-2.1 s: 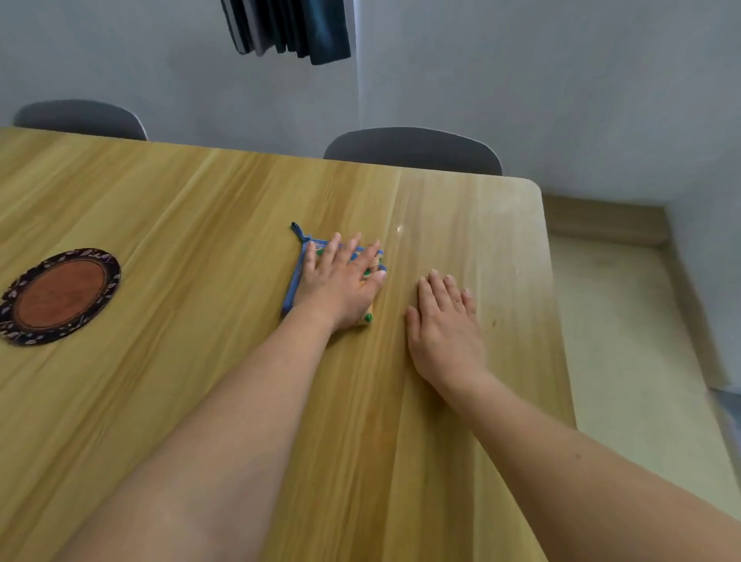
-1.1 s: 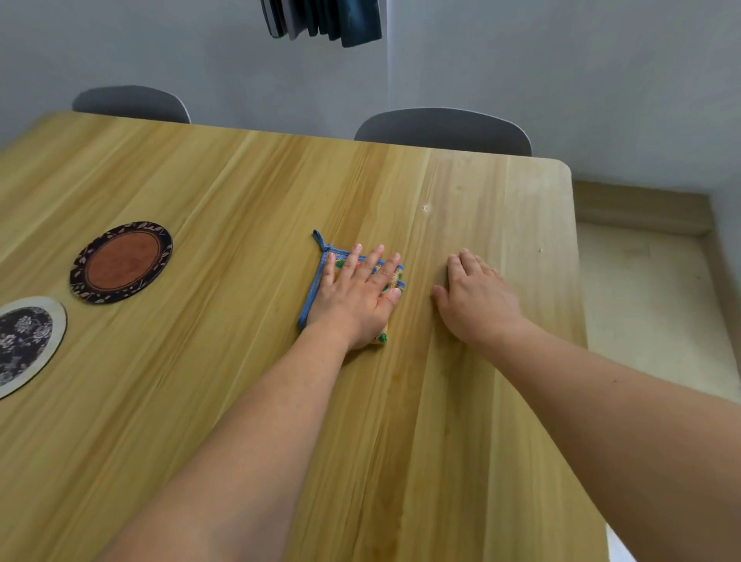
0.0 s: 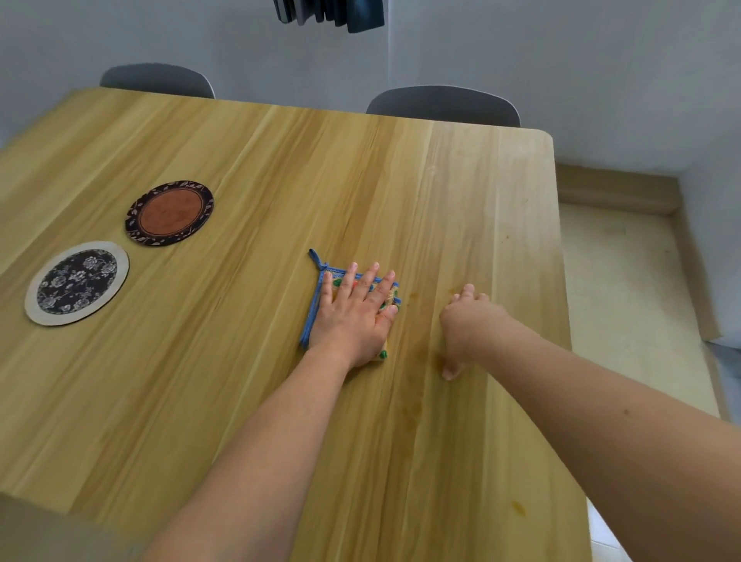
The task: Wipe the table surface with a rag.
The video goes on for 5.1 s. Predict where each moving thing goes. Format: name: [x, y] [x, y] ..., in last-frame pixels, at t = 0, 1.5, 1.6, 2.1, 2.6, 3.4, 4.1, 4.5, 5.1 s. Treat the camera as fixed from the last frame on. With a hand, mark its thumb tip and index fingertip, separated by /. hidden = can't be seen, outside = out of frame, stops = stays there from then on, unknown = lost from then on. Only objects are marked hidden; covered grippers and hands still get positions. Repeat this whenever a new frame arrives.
polka-dot rag with blue trim: [351, 312] [299, 490] [296, 501] [299, 504] [364, 526] [394, 403] [409, 292] [414, 252] [417, 212]
left hand: [391, 302]/[387, 268] [351, 483]/[350, 419] [348, 495]/[347, 429] [351, 495]/[346, 429] [423, 521]/[408, 451] [444, 394]/[433, 341] [452, 282]/[440, 244] [454, 243]/[444, 209] [453, 202]/[444, 173]
right hand: [444, 374]/[452, 295] [443, 369]/[496, 322] [446, 370]/[494, 332] [453, 379]/[491, 335] [474, 370]/[492, 335] [487, 302]/[488, 283] [496, 223]/[500, 202] [499, 185]/[504, 167] [501, 162]/[510, 144]

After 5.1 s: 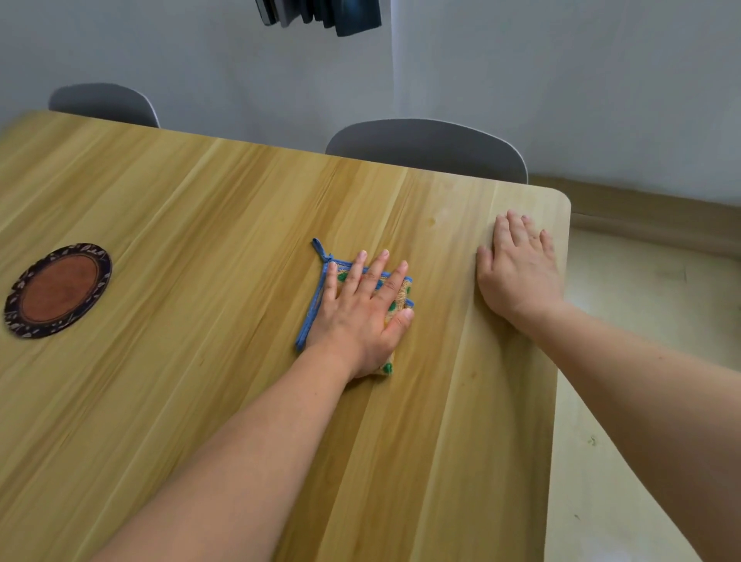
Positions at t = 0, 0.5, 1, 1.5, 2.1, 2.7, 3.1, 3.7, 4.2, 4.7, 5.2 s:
polka-dot rag with blue trim: [355, 314] [375, 247] [392, 194] [460, 206] [450, 204] [433, 246] [418, 296] [393, 409] [392, 403] [393, 400] [364, 483]
left hand: [407, 304]/[401, 257] [421, 236]/[417, 197] [435, 183]/[430, 153] [508, 196]/[504, 164] [492, 191]/[492, 163] [474, 237]/[479, 201] [461, 287]/[463, 246] [443, 398]/[440, 341] [440, 392]/[440, 337] [440, 397]/[437, 342] [417, 480]/[416, 413]
right hand: [486, 245]/[506, 214] [485, 245]/[507, 211] [500, 240]/[520, 209] [511, 247]/[528, 216] [511, 247]/[528, 217] [511, 248]/[527, 215] [510, 247]/[529, 214] [511, 246]/[529, 214] [493, 311]/[493, 289] [460, 444]/[485, 384] [458, 443]/[485, 383]

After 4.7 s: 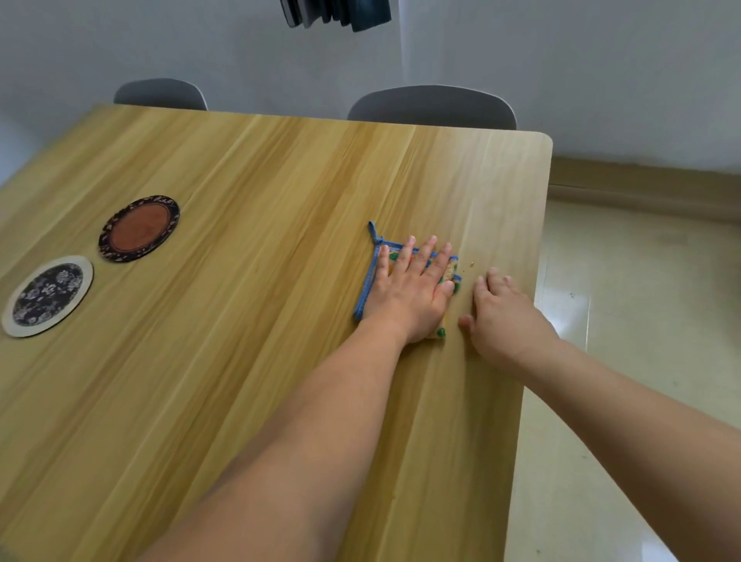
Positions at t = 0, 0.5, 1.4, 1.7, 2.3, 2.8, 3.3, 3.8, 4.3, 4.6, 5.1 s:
polka-dot rag with blue trim: [409, 287] [388, 339] [362, 398] [351, 420] [307, 516] outside outside outside outside outside outside
left hand: [446, 278]/[443, 242] [429, 331]/[427, 287] [406, 392]/[405, 340] [395, 417]/[395, 362] [357, 516]/[359, 448] outside/[327, 533] [184, 521]/[185, 457] [235, 507]/[234, 444] [312, 429]/[309, 373] [330, 398]/[325, 345] [356, 349]/[351, 302]
right hand: [462, 311]/[482, 271] [461, 311]/[482, 270] [431, 405]/[460, 326] [434, 405]/[461, 342] [413, 503]/[444, 424] outside/[433, 509] outside/[261, 517] outside/[301, 552] outside/[377, 560] outside/[386, 509] [372, 508]/[404, 452]

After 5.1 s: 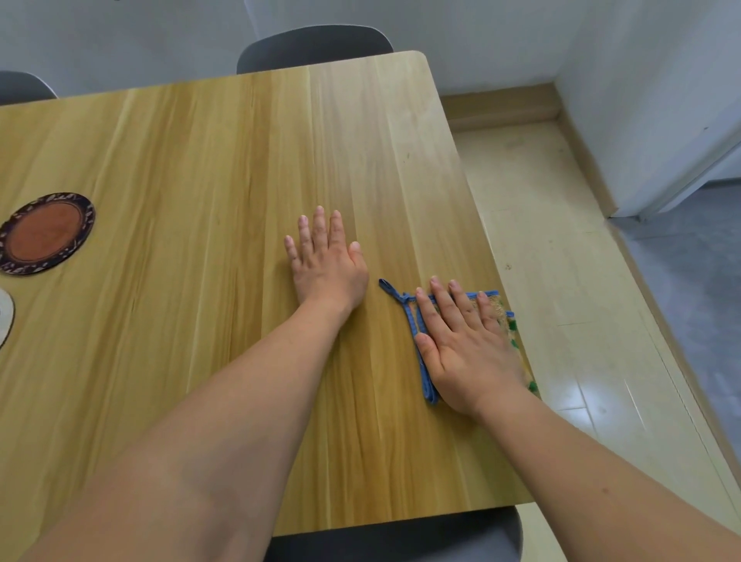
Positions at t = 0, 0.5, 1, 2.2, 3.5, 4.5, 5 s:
polka-dot rag with blue trim: [467, 345] [460, 299] [454, 262] [431, 168] [412, 108] [400, 65] [392, 65]
left hand: [350, 242]/[329, 210] [355, 237]/[334, 207] [357, 236]/[334, 205] [335, 134]/[318, 115] [341, 112]/[320, 95] stops
right hand: [421, 328]/[426, 282] [417, 283]/[421, 242] [414, 246]/[418, 209] [397, 156]/[396, 128] [383, 97]/[382, 77] [384, 59]/[392, 36] [398, 55]/[392, 54]

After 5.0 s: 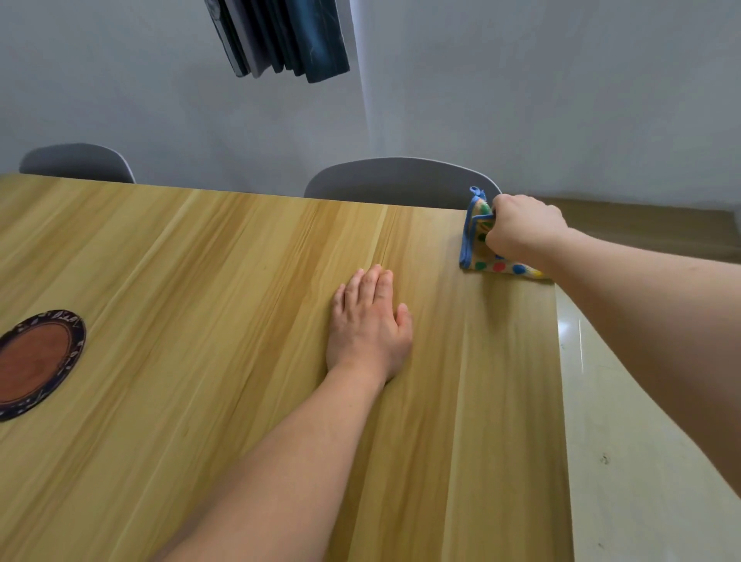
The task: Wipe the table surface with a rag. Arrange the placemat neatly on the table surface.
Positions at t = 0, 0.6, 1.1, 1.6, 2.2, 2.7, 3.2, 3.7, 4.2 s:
polka-dot rag with blue trim: [496, 241] [410, 371] outside outside outside outside outside stops
round floral placemat with white rim: outside outside outside outside outside outside outside [24, 445] [60, 424]
left hand: [399, 301]/[382, 264] [344, 378]/[348, 314] outside outside outside outside outside outside outside
right hand: [508, 230]/[501, 222] [421, 341]/[400, 337] outside outside outside outside outside [35, 482]/[79, 447] [9, 416]/[67, 370]

